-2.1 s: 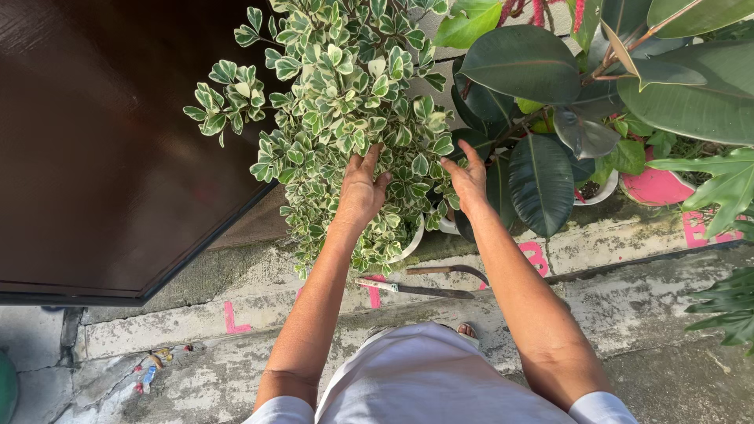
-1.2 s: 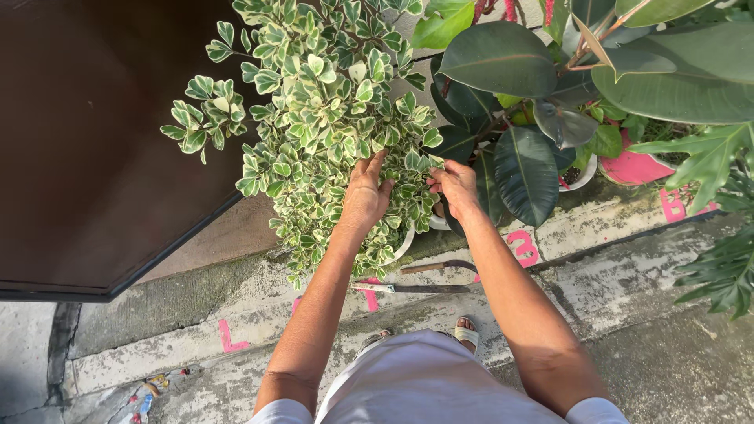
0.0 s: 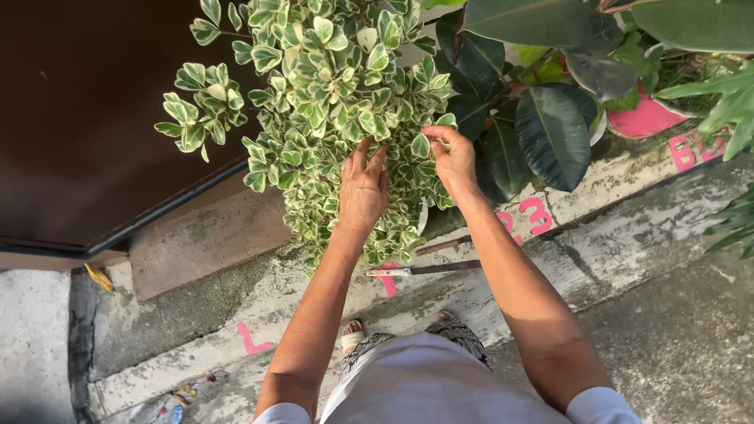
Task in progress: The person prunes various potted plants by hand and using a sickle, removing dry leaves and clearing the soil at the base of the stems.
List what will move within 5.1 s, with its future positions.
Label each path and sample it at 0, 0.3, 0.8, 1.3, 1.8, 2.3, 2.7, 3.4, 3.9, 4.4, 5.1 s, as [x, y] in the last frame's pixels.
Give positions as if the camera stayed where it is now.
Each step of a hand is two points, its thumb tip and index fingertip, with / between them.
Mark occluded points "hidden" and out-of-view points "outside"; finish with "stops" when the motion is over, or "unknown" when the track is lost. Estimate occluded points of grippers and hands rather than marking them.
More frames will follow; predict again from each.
long knife with white handle: [424, 270] [424, 270] [424, 270] [424, 270] [424, 270] [412, 272] [322, 276] [306, 282] [302, 283] [277, 294] [286, 269]
left hand: [383, 176]/[385, 142] [379, 177]/[379, 151] [383, 232]/[391, 219] [396, 280]/[395, 279] [409, 289]/[417, 278] [412, 284]/[413, 279] [327, 284]/[331, 281] [311, 295]/[317, 294] [313, 283]/[320, 272] [271, 301]/[280, 293] [289, 276]/[291, 265]
right hand: [430, 144]/[423, 130] [409, 158]/[421, 134] [421, 171]/[417, 149] [401, 200]/[397, 188] [396, 214]/[391, 205] [396, 217]/[393, 205] [387, 215]/[383, 203] [379, 222]/[378, 213] [370, 214]/[367, 210] [356, 226]/[359, 213] [361, 229]/[361, 215]

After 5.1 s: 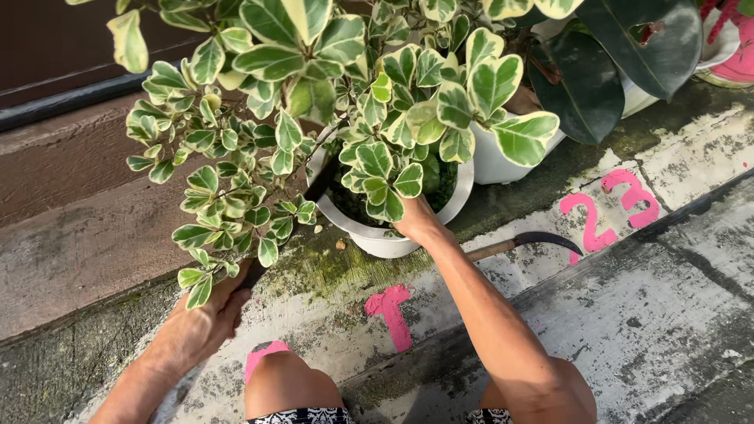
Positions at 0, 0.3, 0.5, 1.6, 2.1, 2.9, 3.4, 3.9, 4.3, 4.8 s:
long knife with white handle: [251, 276] [254, 256] [278, 254] [384, 277] [384, 262] stops
left hand: [247, 299]/[249, 277] [229, 292]/[234, 275] [290, 235]/[311, 219] [370, 284]/[374, 279] [356, 235]/[344, 238] [383, 202]/[379, 195] [406, 174]/[406, 160] [333, 211]/[327, 215] [365, 213]/[360, 209] [339, 193]/[342, 170]
right hand: [381, 209]/[381, 184] [407, 204]/[403, 197] [423, 196]/[418, 196] [458, 153]/[453, 135] [436, 180]/[435, 177] [419, 178]/[415, 170] [412, 175]/[405, 163] [394, 211]/[393, 197] [396, 208]/[390, 187] [390, 212]/[390, 201]

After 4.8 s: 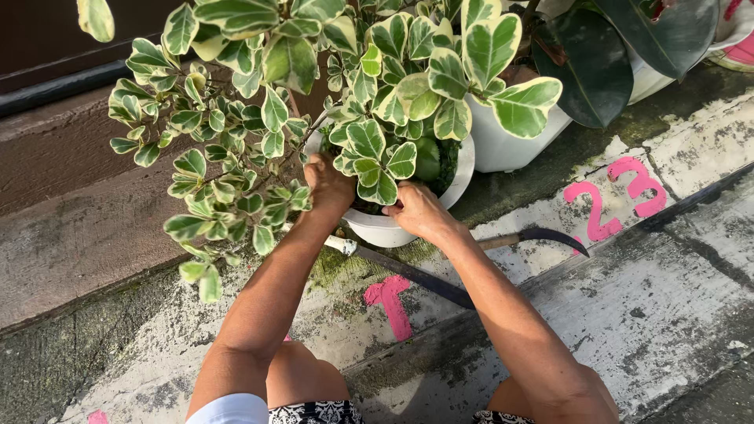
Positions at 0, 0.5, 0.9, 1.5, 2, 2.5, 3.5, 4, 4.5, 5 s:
left hand: [336, 189]/[338, 166] [317, 180]/[313, 160] [316, 193]/[325, 180] [342, 202]/[333, 198] [342, 201]/[346, 180] [332, 191]/[325, 196] [376, 190]/[373, 176] [351, 160]/[346, 148] [336, 158]/[340, 144] [302, 198]/[300, 180]
right hand: [386, 210]/[387, 198] [391, 203]/[383, 175] [395, 206]/[384, 170] [396, 205]/[385, 175] [393, 203]/[387, 173] [399, 209]/[394, 168] [401, 198]/[403, 180] [420, 174]/[413, 165] [412, 180]/[408, 166] [400, 191]/[399, 167]

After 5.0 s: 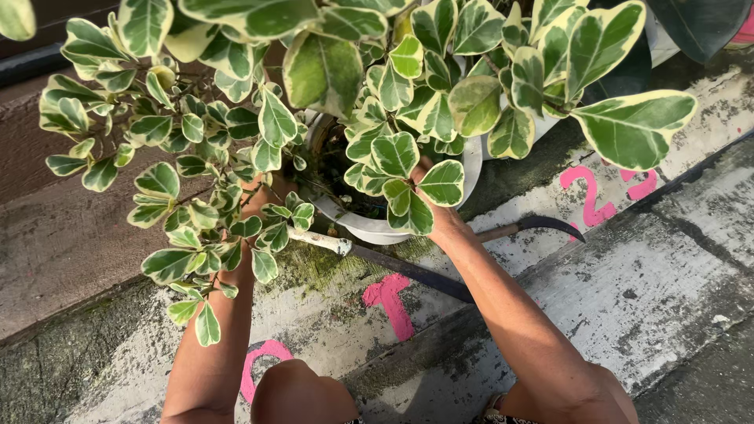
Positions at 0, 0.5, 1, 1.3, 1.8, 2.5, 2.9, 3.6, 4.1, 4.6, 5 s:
clump of small green weeds: hidden hidden hidden hidden hidden hidden hidden hidden [427, 202] [329, 185] [314, 205]
left hand: [286, 190]/[283, 170] [341, 186]/[339, 160] [348, 183]/[327, 154] [315, 187]/[297, 158] [348, 181]/[338, 156] [310, 169]/[304, 148] [377, 178]/[391, 153] [349, 181]/[343, 156] [426, 191]/[425, 169] [392, 177]/[391, 161] [302, 200]/[302, 184]
right hand: [396, 182]/[394, 156] [399, 189]/[393, 161] [390, 200]/[396, 151] [402, 202]/[399, 158] [397, 177]/[393, 159] [407, 167]/[401, 160] [408, 165]/[408, 142] [455, 145]/[454, 133] [461, 156]/[454, 142] [461, 154]/[453, 132] [443, 154]/[431, 142]

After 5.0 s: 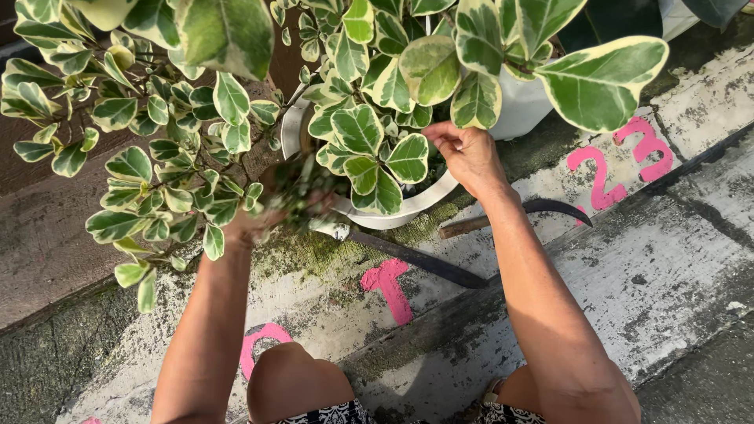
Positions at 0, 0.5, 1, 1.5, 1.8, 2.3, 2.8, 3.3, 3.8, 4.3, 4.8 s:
clump of small green weeds: [299, 194] [291, 243] stops
left hand: [298, 191]/[298, 175] [244, 198]/[229, 178] [344, 164]/[332, 138] [347, 217]/[355, 202] [342, 186]/[343, 175] [321, 156]/[323, 153] [360, 159]/[358, 149] [406, 181]/[405, 159] [412, 173]/[408, 146] [414, 173]/[418, 159] [400, 164]/[398, 146]
right hand: [440, 141]/[428, 128] [419, 159]/[414, 145] [425, 152]/[415, 143] [423, 151]/[411, 144] [430, 176]/[414, 164] [433, 150]/[428, 138] [432, 160]/[412, 147] [458, 140]/[451, 135] [475, 131]/[472, 118] [472, 129]/[467, 114] [459, 136]/[464, 118]

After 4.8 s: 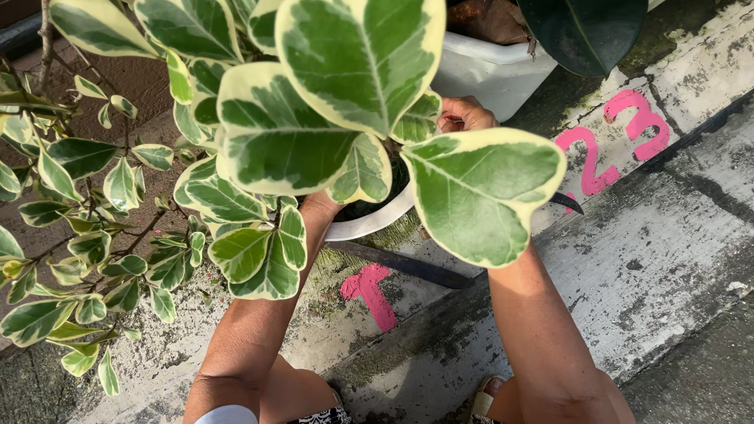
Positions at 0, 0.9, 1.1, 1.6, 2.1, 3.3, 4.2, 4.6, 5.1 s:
left hand: [373, 157]/[370, 136] [366, 159]/[364, 142] [407, 164]/[408, 147] [359, 143]/[377, 135] [275, 207]/[286, 198] [306, 155]/[307, 149] [398, 115]/[400, 99] [393, 118]/[400, 103] [365, 159]/[372, 146]
right hand: [423, 128]/[428, 107] [402, 146]/[407, 131] [398, 135]/[398, 119] [385, 151]/[389, 139] [296, 231]/[297, 204] [397, 147]/[387, 157] [412, 121]/[414, 92] [422, 126]/[425, 107] [465, 109]/[438, 101]

